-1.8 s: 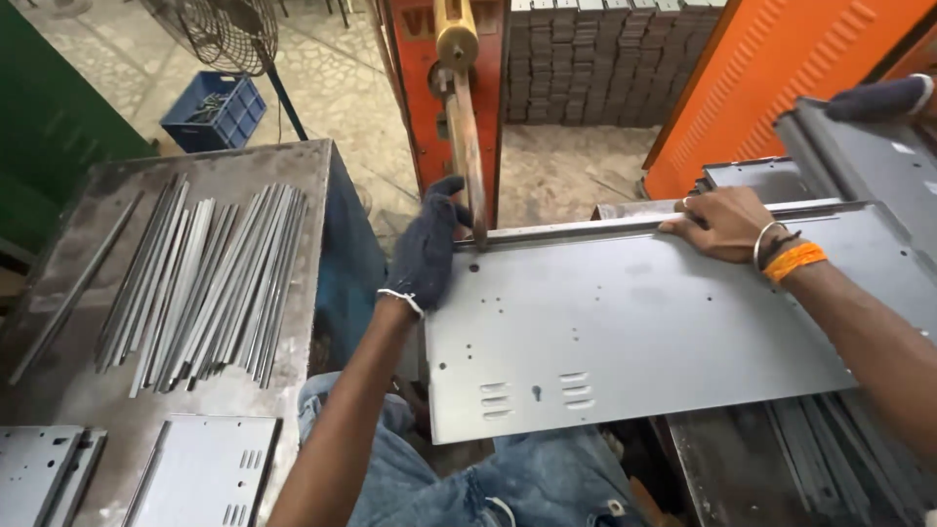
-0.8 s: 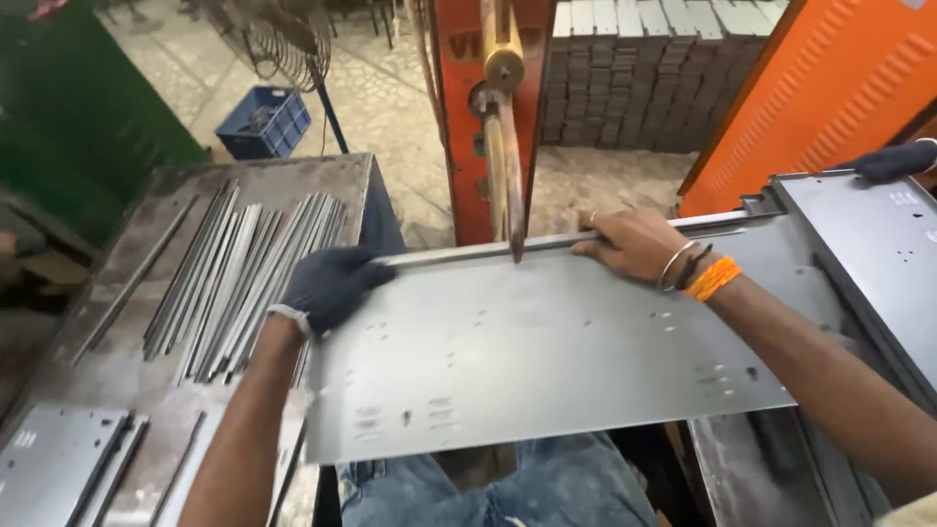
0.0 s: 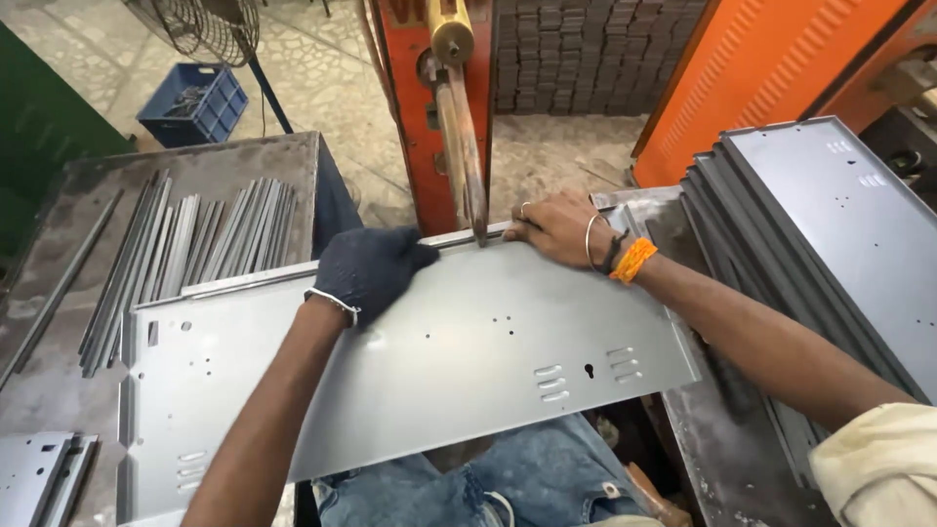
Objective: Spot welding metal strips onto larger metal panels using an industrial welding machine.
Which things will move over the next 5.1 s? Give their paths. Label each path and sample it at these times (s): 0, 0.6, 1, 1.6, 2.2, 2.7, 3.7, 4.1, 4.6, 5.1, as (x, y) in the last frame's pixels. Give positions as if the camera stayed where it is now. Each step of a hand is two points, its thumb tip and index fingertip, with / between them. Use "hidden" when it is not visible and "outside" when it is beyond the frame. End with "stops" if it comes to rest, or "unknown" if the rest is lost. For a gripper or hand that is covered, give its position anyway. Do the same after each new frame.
grey louvered metal panel: (403, 366) (389, 373) (292, 383) (322, 386) (397, 434) (403, 445) outside (205, 479) stops
long metal spacer bar: (373, 256) (368, 261) (275, 279) (315, 286) (372, 348) (409, 344) (504, 333) (433, 370) (403, 376) (827, 354)
thin metal strip: (381, 262) (374, 268) (284, 286) (320, 292) (380, 360) (380, 366) outside outside stops
left hand: (432, 250)/(415, 247) (420, 260)/(390, 264) (347, 280)/(314, 282) (357, 300)/(319, 306) (425, 362)/(391, 351) (428, 369)/(396, 354) outside outside (284, 380)/(313, 377) (526, 319)/(539, 326)
right hand: (509, 232)/(524, 227) (503, 237)/(522, 229) (521, 228)/(513, 223) (531, 241)/(518, 236) (545, 313)/(541, 286) (450, 345)/(451, 317) (529, 341)/(539, 327) (456, 373)/(465, 362) (425, 385)/(438, 368) (786, 340)/(797, 324)

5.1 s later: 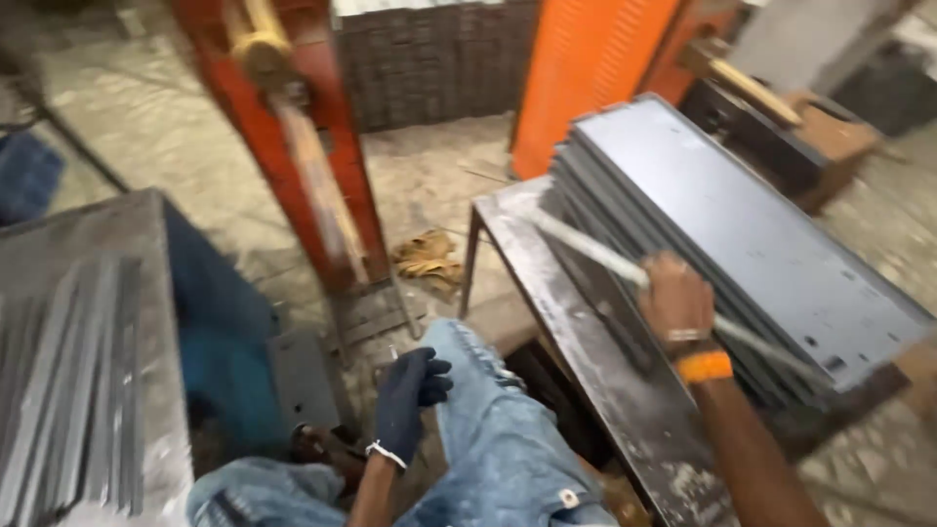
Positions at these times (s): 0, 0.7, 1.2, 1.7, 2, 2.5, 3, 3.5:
grey louvered metal panel: (732, 234) (711, 186) (648, 289) (427, 317) (343, 371) (299, 325) (303, 326) (330, 298)
long metal spacer bar: (666, 288) (688, 182) (622, 207) (507, 258) (469, 239) (458, 186) (293, 221) (330, 214)
left hand: (417, 357)/(434, 357) (546, 316)/(554, 319) (606, 303)/(598, 280) (386, 375)/(376, 334) (280, 421)/(265, 371) (111, 376)/(64, 339) (96, 372)/(71, 337) (33, 489)/(34, 486)
right hand: (636, 287)/(639, 271) (654, 201)/(666, 191) (617, 211)/(622, 216) (499, 267)/(494, 245) (486, 270)/(484, 255) (440, 206)/(450, 191) (313, 212)/(313, 196) (338, 217)/(343, 203)

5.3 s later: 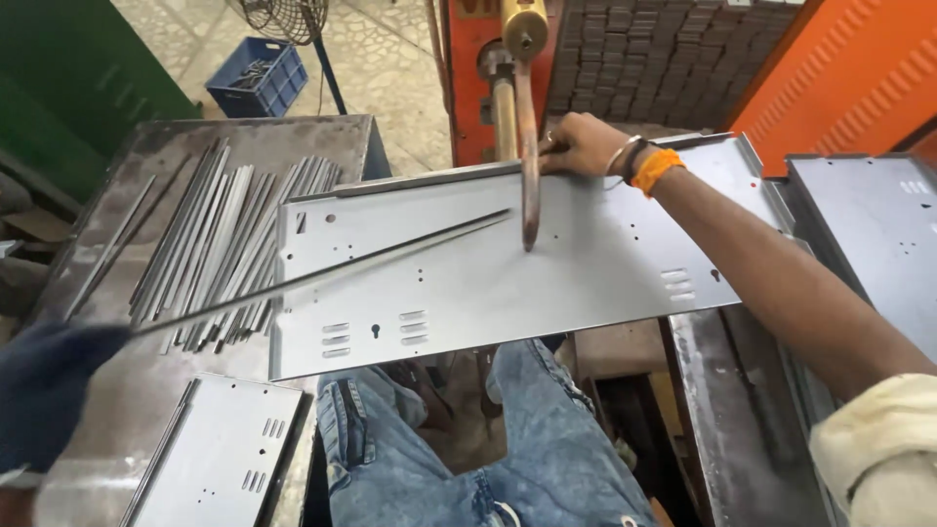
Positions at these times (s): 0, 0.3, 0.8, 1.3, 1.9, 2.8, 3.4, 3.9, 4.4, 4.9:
grey louvered metal panel: (527, 256) (530, 261) (531, 261) (529, 257) (529, 260) (542, 296) (552, 354) (626, 347) (641, 348) (713, 344)
long metal spacer bar: (527, 165) (534, 161) (523, 169) (520, 166) (522, 169) (538, 196) (547, 245) (618, 242) (626, 246) (690, 236)
thin metal strip: (315, 274) (506, 225) (524, 179) (521, 175) (523, 178) (545, 201) (561, 252) (632, 249) (641, 253) (704, 244)
left hand: (63, 340)/(81, 329) (344, 232)/(342, 235) (355, 188)/(343, 181) (326, 188)/(332, 178) (350, 189)/(358, 175) (353, 219)/(358, 207) (363, 269)/(369, 253) (443, 246)/(445, 237) (460, 253)/(461, 241) (492, 195)/(505, 170)
right hand: (540, 165)/(537, 155) (541, 164)/(537, 159) (543, 172)/(539, 159) (548, 169)/(558, 166) (547, 173)/(552, 168) (592, 198)/(607, 196) (611, 249)/(620, 240) (657, 257)/(707, 255) (669, 257)/(697, 241) (735, 249)/(784, 258)

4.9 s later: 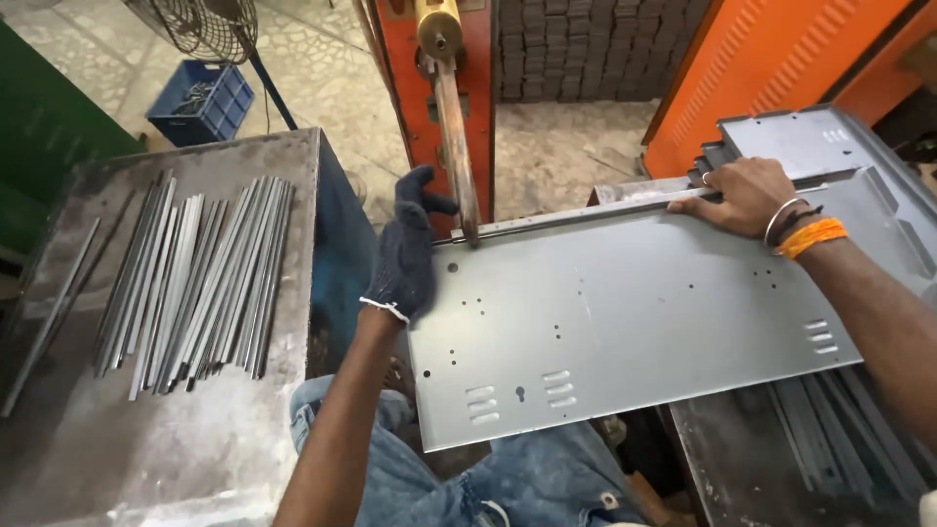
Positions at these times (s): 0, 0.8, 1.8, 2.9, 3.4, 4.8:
grey louvered metal panel: (659, 307) (452, 358) (364, 393) (361, 464) (367, 497) (246, 433)
long metal spacer bar: (622, 205) (426, 235) (354, 257) (356, 354) (365, 371) (451, 366)
thin metal strip: (637, 211) (437, 237) (365, 259) (363, 355) (369, 369) outside
left hand: (408, 199)/(426, 169) (261, 285)/(244, 268) (419, 254)/(393, 250) (410, 356)/(372, 363) (421, 376)/(390, 364) outside
right hand: (674, 209)/(724, 209) (569, 211)/(580, 200) (499, 231)/(512, 221) (540, 293)/(528, 265) (468, 345)/(461, 312) (496, 362)/(511, 351)

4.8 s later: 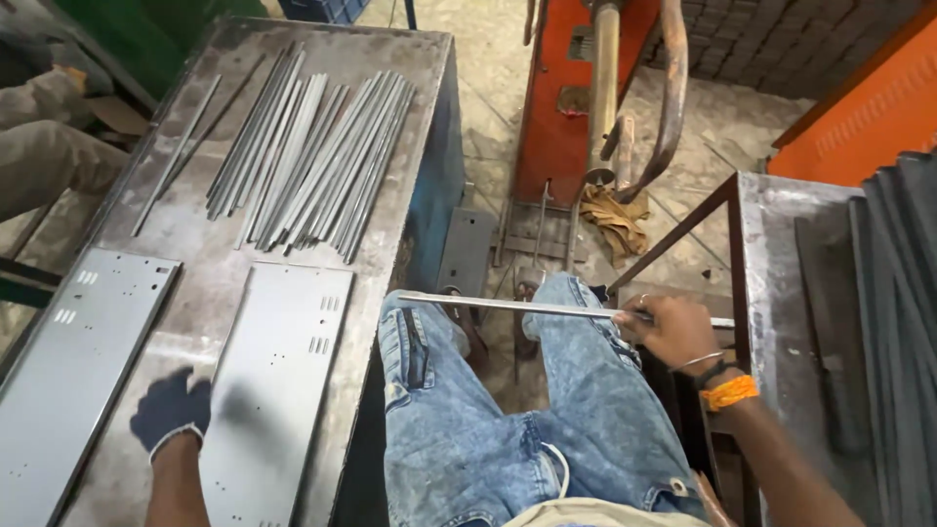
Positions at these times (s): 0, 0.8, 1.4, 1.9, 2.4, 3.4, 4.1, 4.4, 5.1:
grey louvered metal panel: hidden outside outside outside outside (805, 177) (688, 173) (667, 161) (658, 170)
long metal spacer bar: (564, 309) outside outside outside (837, 245) (689, 114) (725, 118) stops
left hand: (210, 388)/(195, 382) (757, 289)/(753, 271) outside (821, 296)/(823, 255) (612, 278)/(609, 237) (531, 105)/(529, 92) (377, 207)/(373, 211) (382, 233)/(380, 236) (376, 219)/(365, 221)
right hand: (616, 320)/(629, 315) outside outside outside (841, 260)/(829, 247) (713, 116)/(728, 111) (737, 129)/(744, 123) (735, 129)/(745, 121) (736, 125)/(739, 115)

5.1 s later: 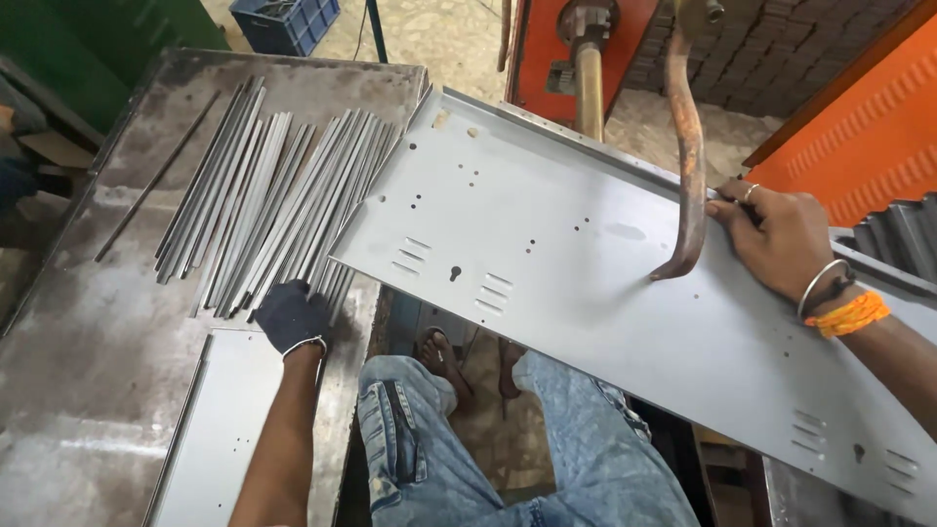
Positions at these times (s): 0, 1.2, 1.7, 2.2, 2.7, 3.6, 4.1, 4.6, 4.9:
grey louvered metal panel: (644, 300) (646, 304) (642, 316) (659, 323) (654, 310) (661, 308) (663, 317) (639, 347) (662, 404)
long metal spacer bar: (703, 193) (701, 195) (654, 196) (669, 193) (664, 189) (665, 191) (669, 194) (670, 228) (679, 270)
thin metal strip: hidden (340, 238) (393, 276) (686, 207) (662, 198) (664, 200) (686, 202) (678, 236) (691, 280)
left hand: (322, 296)/(309, 299) (321, 333)/(324, 338) (182, 343)/(190, 338) (515, 225)/(503, 213) (419, 193)/(424, 185) (415, 174)/(422, 163) (449, 210)/(455, 194) (452, 232)/(449, 220) (452, 272)/(451, 255)
right hand: (714, 206)/(715, 192) (714, 201)/(713, 188) (677, 196)/(675, 185) (682, 194)/(677, 185) (684, 199)/(681, 188) (691, 194)/(685, 186) (721, 204)/(721, 185) (774, 241)/(787, 239) (790, 282)/(803, 284)

